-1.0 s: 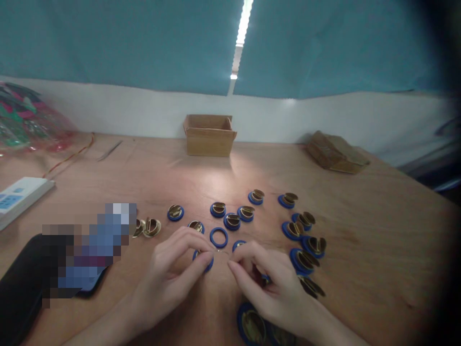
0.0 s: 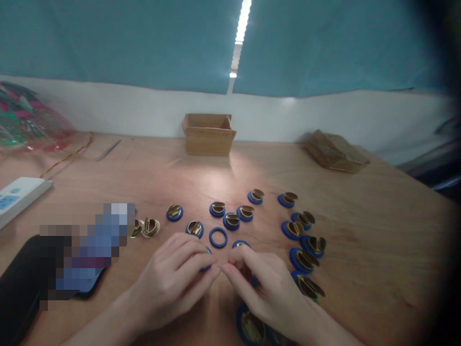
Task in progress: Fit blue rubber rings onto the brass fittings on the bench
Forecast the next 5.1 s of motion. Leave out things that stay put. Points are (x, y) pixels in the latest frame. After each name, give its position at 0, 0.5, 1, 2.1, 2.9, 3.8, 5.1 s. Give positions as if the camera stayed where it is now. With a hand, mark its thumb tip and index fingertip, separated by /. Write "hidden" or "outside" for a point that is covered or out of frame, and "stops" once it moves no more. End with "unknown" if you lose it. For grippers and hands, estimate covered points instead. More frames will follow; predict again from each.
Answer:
brass fitting with hinged flap: (150, 227) (149, 227) (169, 217) (177, 222) (209, 257) (211, 256) (211, 243)
blue rubber ring: (148, 291) (148, 291) (148, 291) outside (210, 254) (211, 249) (210, 242)
left hand: (209, 264)/(219, 258) (154, 232)/(155, 220) (171, 226)/(177, 209) (183, 227)/(189, 207) (214, 272)/(217, 243) (204, 247)/(218, 234) (211, 256)/(219, 231)
right hand: (227, 265)/(233, 278) (237, 247)/(256, 273) (225, 275)/(222, 280) outside (215, 269)/(206, 245) (226, 244)/(234, 228) (223, 234)/(233, 224)

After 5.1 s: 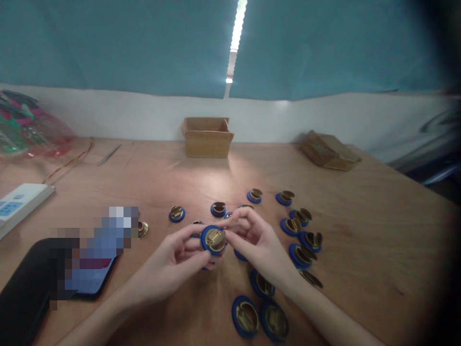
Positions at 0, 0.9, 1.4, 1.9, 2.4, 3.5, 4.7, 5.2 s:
brass fitting with hinged flap: (215, 239) (210, 240) (205, 236) (205, 236) (206, 240) (207, 241) (212, 256) (212, 257)
blue rubber ring: (213, 239) (211, 236) (205, 236) (205, 236) (206, 240) (206, 241) (208, 257) (208, 258)
left hand: (214, 253)/(221, 229) (207, 237)/(217, 228) (212, 253)/(211, 218) (211, 253)/(209, 221) (211, 257)/(210, 224) (209, 254)/(212, 225) (201, 259)/(216, 241) (201, 260)/(215, 242)
right hand: (225, 232)/(234, 222) (227, 240)/(232, 227) (227, 256)/(217, 238) (235, 237)/(231, 237) (231, 225)/(241, 224) (231, 225)/(230, 239) (216, 243)/(223, 261) (215, 245)/(223, 260)

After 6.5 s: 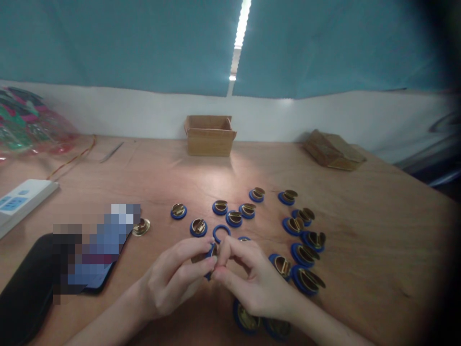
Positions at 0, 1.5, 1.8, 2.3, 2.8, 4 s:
brass fitting with hinged flap: (214, 256) (219, 256) (218, 255) (216, 249) (209, 251) (186, 235)
blue rubber ring: (210, 259) (216, 256) (216, 256) (215, 250) (215, 248) (180, 236)
left hand: (200, 270)/(213, 263) (220, 271)/(227, 239) (220, 268)/(225, 237) (218, 266)/(220, 231) (214, 259)/(218, 235) (186, 246)/(186, 236)
right hand: (212, 269)/(222, 277) (216, 245)/(227, 253) (215, 247)/(227, 252) (225, 249)/(226, 256) (220, 258)/(221, 265) (240, 222)/(236, 226)

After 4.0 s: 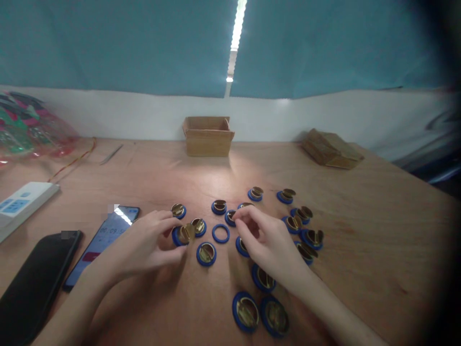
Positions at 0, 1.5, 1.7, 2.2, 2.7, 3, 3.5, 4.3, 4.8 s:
brass fitting with hinged flap: (184, 235) (188, 247) stops
blue rubber ring: (179, 235) (188, 250) stops
brass fitting with hinged flap: hidden (140, 226) (148, 227) (170, 228) (174, 215) (208, 253) (206, 254) (213, 245) (215, 247)
blue rubber ring: (220, 234) (223, 232) (227, 227) (229, 226) (216, 243) (212, 255) (204, 254) (212, 240) (214, 244)
left hand: (185, 245)/(184, 236) (146, 225)/(136, 221) unknown
right hand: (237, 221)/(233, 225) (224, 237)/(216, 220) (227, 232)/(223, 211) (229, 231)/(225, 211) (218, 254)/(212, 230) (219, 266)/(209, 238) (213, 263)/(199, 245) (220, 251)/(208, 215) (224, 243)/(206, 223)

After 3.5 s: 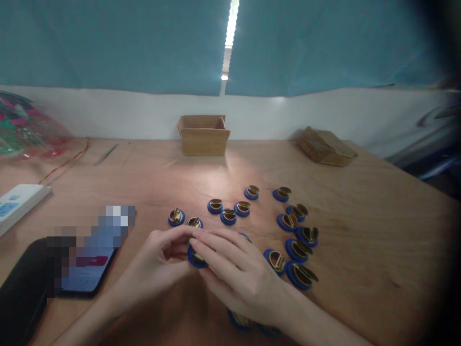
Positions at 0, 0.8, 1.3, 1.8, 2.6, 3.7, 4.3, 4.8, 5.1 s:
brass fitting with hinged flap: (197, 254) (205, 240) (208, 244) (209, 250) (205, 235) (207, 242) (210, 253) (191, 227) (172, 206)
blue rubber ring: (197, 254) (205, 238) (208, 243) (209, 248) (205, 234) (207, 241) (209, 250) (194, 225) (174, 205)
left hand: (203, 262)/(211, 236) (198, 242)/(204, 213) (202, 244)/(210, 222) (203, 248)/(209, 224) (201, 239)/(208, 220) (207, 251)/(209, 232) (202, 240)/(209, 242) (190, 217)/(191, 224) (170, 203)/(175, 208)
right hand: (207, 263)/(193, 245) (215, 250)/(203, 214) (219, 242)/(200, 222) (219, 239)/(204, 228) (217, 234)/(223, 252) (218, 238)/(222, 259) (220, 243)/(219, 261) (227, 222)/(223, 230) (214, 253)/(219, 258)

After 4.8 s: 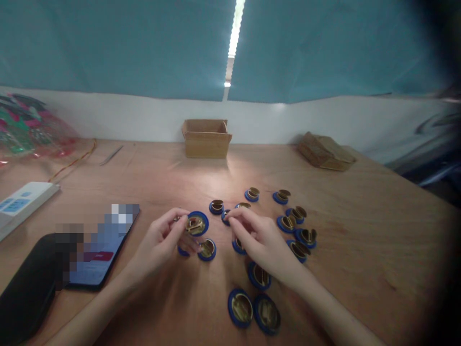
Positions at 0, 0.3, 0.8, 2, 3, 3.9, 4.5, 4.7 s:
brass fitting with hinged flap: (195, 225) (177, 205) (177, 205) (180, 208) (177, 216) (175, 216) (187, 233) (188, 233)
blue rubber ring: (197, 223) (179, 204) (179, 205) (181, 208) (178, 216) (181, 218) (192, 233) (192, 233)
brass fitting with blue ring: (207, 249) (207, 249) (205, 249) (197, 257) (209, 250) stops
left hand: (194, 216)/(194, 222) (176, 203)/(179, 207) (175, 204)/(179, 205) (177, 204)/(181, 207) (187, 223)/(190, 226) (186, 222)/(186, 230) (192, 228)/(185, 240) (193, 231)/(186, 242)
right hand: (228, 222)/(225, 229) (215, 252)/(220, 256) (210, 254)/(213, 267) (208, 268)/(204, 273) (221, 236)/(226, 250) (237, 226)/(243, 234) (297, 199)/(292, 203) (303, 247)/(300, 245)

